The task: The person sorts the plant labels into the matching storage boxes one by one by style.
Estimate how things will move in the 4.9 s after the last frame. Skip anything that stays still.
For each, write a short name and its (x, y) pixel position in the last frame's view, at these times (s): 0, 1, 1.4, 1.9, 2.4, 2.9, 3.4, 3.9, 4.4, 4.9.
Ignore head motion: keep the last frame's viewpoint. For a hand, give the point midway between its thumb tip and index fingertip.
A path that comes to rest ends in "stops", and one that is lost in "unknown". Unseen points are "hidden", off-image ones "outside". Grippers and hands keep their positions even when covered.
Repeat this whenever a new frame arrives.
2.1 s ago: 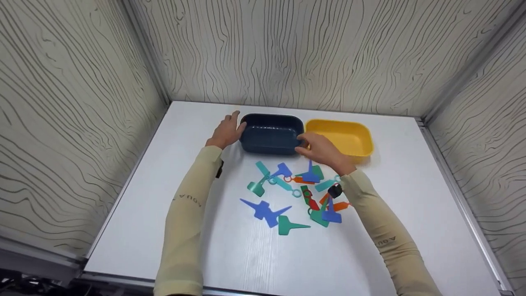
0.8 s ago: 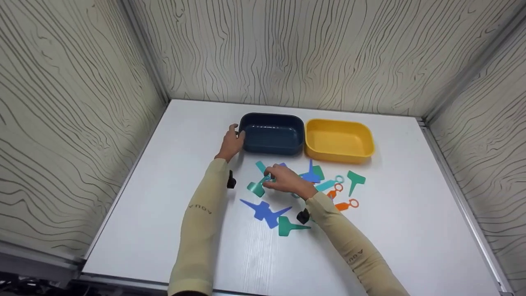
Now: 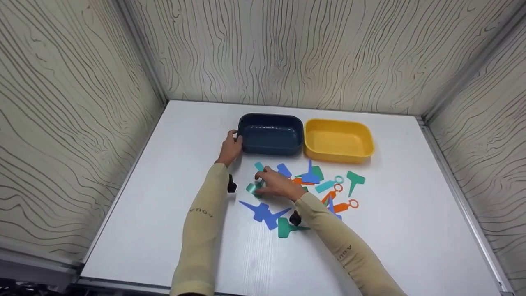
green T-shaped plant label: (255, 189) (253, 189) (253, 189) (260, 179) (280, 158) (309, 140) (321, 142) (322, 149) stops
right hand: (261, 193) (260, 197) (260, 196) (267, 184) (286, 163) (314, 147) (328, 146) (332, 147) (324, 150) (308, 161)

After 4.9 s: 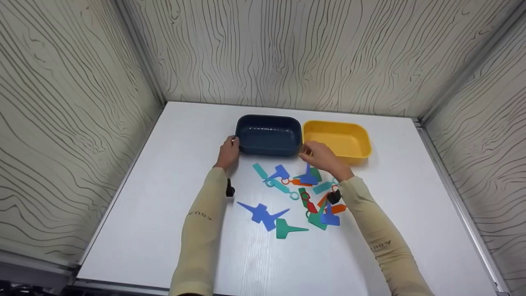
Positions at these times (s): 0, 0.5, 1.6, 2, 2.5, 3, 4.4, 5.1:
blue T-shaped plant label: (256, 211) (256, 211) (255, 211) (255, 210) (255, 210) (255, 207) (295, 155) (316, 143)
right hand: (307, 162) (288, 180) (262, 219) (261, 219) (261, 222) (263, 218) (304, 165) (324, 153)

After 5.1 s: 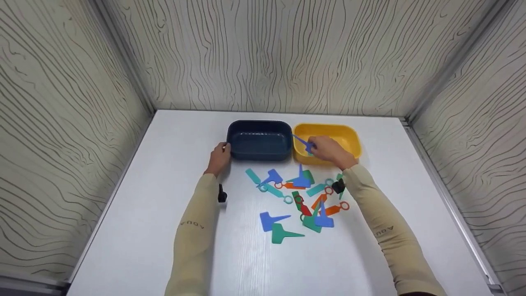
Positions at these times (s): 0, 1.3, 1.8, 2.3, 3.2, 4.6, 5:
right hand: (315, 155) (324, 152) (307, 159) (289, 175) (277, 186) (279, 184) (289, 178)

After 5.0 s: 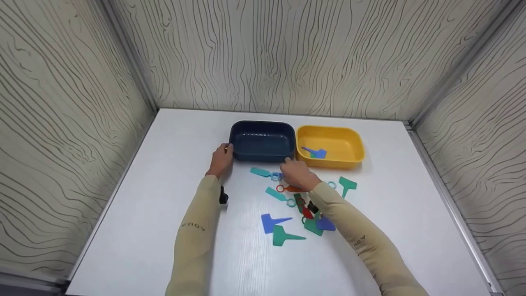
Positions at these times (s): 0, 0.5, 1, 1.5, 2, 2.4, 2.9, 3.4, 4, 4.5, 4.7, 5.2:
blue T-shaped plant label: (279, 175) (293, 162) (304, 151) (318, 141) (333, 150) (331, 156) stops
right hand: (291, 180) (304, 169) (314, 160) (325, 151) (339, 150) (338, 154) (328, 159) (321, 168) (309, 186) (306, 191) stops

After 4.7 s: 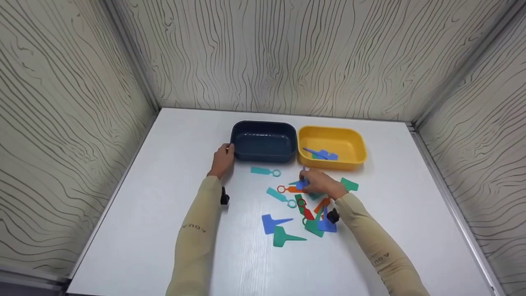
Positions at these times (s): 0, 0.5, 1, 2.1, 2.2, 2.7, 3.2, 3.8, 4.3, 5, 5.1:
blue T-shaped plant label: (302, 184) (302, 184) (302, 184) (317, 162) (320, 158) (328, 148) (327, 151) stops
right hand: (306, 193) (307, 192) (307, 192) (321, 167) (324, 163) (332, 154) (333, 151) (330, 153) (320, 164) (307, 182) (307, 184)

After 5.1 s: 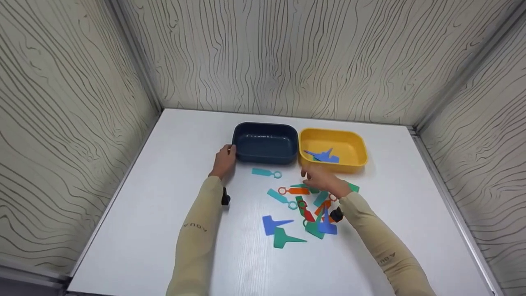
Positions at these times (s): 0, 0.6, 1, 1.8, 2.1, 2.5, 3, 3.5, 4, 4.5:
green T-shaped plant label: (311, 187) (303, 185) (303, 185) (303, 186) (303, 183) (311, 178) (321, 162) (324, 149) (326, 141) (323, 149)
right hand: (308, 186) (307, 193) (307, 192) (305, 192) (305, 191) (309, 180) (321, 164) (328, 156) (330, 149) (331, 149)

